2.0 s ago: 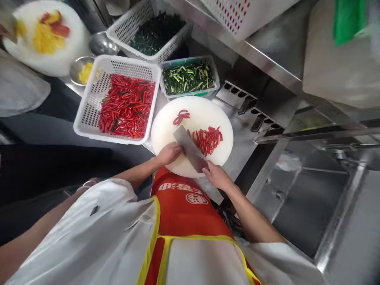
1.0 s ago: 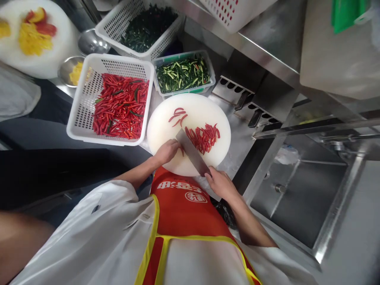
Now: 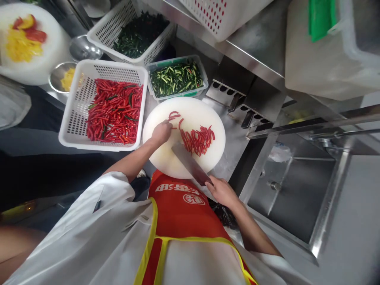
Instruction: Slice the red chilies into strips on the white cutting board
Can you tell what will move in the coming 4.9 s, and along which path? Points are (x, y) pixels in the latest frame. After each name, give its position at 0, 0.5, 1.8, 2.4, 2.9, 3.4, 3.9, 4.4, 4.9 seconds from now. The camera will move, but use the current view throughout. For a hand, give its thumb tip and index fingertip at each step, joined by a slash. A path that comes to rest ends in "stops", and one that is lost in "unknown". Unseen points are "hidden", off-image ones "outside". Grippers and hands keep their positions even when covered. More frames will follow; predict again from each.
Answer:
steel cleaver with black handle: (192, 166) (194, 160) (192, 159) (185, 150) (188, 162) (193, 159) stops
single red chili: (174, 128) (177, 147) hidden (175, 151) hidden hidden hidden hidden hidden
slender red chili: (170, 120) (170, 120) (170, 120) (170, 120) (163, 130) (177, 150) (178, 152) hidden hidden
short red chili: (175, 116) (175, 116) (175, 116) (175, 116) (175, 116) (175, 116) (175, 116) (175, 123) (177, 149)
left hand: (170, 128)/(171, 130) (177, 151)/(179, 152) unknown
right hand: (207, 182)/(208, 186) (207, 179)/(208, 181) (204, 177)/(206, 179) (196, 167)/(198, 169) (201, 178)/(203, 182) (205, 176)/(207, 179) (204, 172)/(206, 176) (202, 176)/(203, 181) (204, 177)/(205, 180)

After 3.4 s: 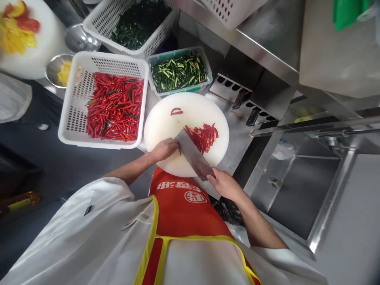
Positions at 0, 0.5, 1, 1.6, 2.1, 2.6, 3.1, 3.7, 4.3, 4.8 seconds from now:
steel cleaver with black handle: (196, 158) (197, 156) (193, 158) (196, 158) (197, 158) (199, 157) (194, 154) (189, 140) (229, 149) (204, 155)
pile of sliced red chili strips: (203, 138) (203, 138) (203, 138) (203, 138) (203, 138) (203, 138) (203, 138) (203, 138) (211, 143) (205, 140)
short red chili: (177, 113) (177, 113) (177, 120) (179, 147) (180, 146) hidden hidden hidden hidden hidden
curved red chili: (175, 109) (175, 109) (175, 109) (175, 109) (175, 109) (171, 128) (178, 145) hidden hidden hidden
left hand: (177, 148)/(179, 149) (177, 148)/(178, 150) (174, 120)/(174, 120) (177, 147)/(180, 149) (177, 141)/(178, 143) (169, 127)/(171, 129) (176, 146)/(177, 147) (177, 149)/(177, 148) (195, 138)/(189, 128) (204, 140)/(195, 127)
right hand: (207, 175)/(209, 178) (206, 171)/(208, 175) (204, 175)/(206, 179) (207, 176)/(208, 179) (206, 173)/(206, 176) (206, 175)/(206, 178) (202, 173)/(203, 176) (196, 155)/(197, 157) (227, 162)/(229, 164) (204, 166)/(206, 165)

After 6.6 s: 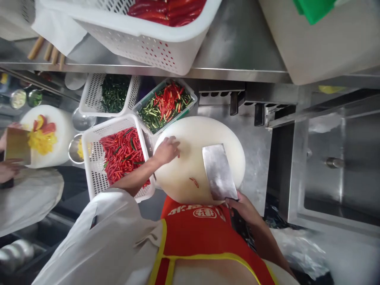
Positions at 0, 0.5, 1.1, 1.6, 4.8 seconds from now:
steel cleaver with black handle: (220, 176) (207, 183) (189, 173) (183, 139) hidden
long red chili strip: (178, 150) (182, 170) (177, 161) hidden hidden
short red chili strip: (194, 181) (194, 181) (182, 169) hidden hidden
left hand: (178, 147)/(180, 143) (185, 184)/(186, 180) (181, 171)/(182, 170) (156, 109)/(159, 109) (128, 145)/(116, 138)
right hand: (225, 197)/(225, 197) (215, 205)/(214, 205) (194, 194)/(195, 192) (184, 159)/(188, 158) unknown

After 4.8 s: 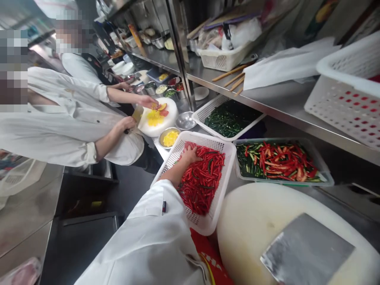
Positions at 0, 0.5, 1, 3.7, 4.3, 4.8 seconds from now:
handful of whole red chilies: hidden hidden hidden hidden (186, 168) (213, 176)
left hand: (205, 160)/(198, 147) (203, 163)/(200, 152) (198, 153)/(197, 147) (188, 164)/(188, 159) (188, 161)/(191, 157) (218, 190)/(221, 179)

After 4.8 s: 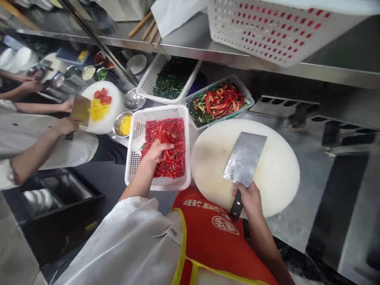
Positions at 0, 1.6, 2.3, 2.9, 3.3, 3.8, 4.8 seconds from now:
steel cleaver with black handle: (244, 164) (300, 190) (288, 191) (281, 181) (285, 196) (287, 195) (277, 208)
handful of whole red chilies: (168, 139) (229, 148) stops
single red chili: hidden (254, 177) (258, 174) (256, 171) hidden hidden (260, 167)
single red chili: hidden hidden hidden hidden (243, 148) (257, 182) (260, 165)
left hand: (175, 147)/(176, 138) (259, 177)/(261, 178) (264, 181)/(267, 182) (256, 173)/(257, 172) (248, 152)/(246, 151) (261, 186)/(261, 186) (237, 150)/(236, 150)
right hand: (236, 182)/(240, 184) (319, 226)/(315, 220) (325, 231)/(324, 230) (307, 214)/(309, 215) (312, 229)/(319, 234) (317, 232)/(318, 234) (310, 242)/(309, 245)

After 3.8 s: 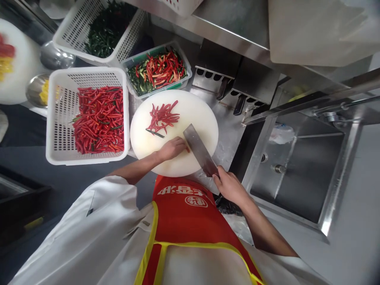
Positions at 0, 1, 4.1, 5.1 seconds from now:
steel cleaver with black handle: (202, 153) (195, 164) hidden (203, 152)
single red chili: (188, 147) (192, 133) stops
left hand: (185, 148)/(188, 149) (172, 120)/(173, 120) (185, 151)/(186, 151) (189, 148)/(188, 147)
right hand: (213, 174)/(214, 176) (209, 182)/(209, 184) unknown

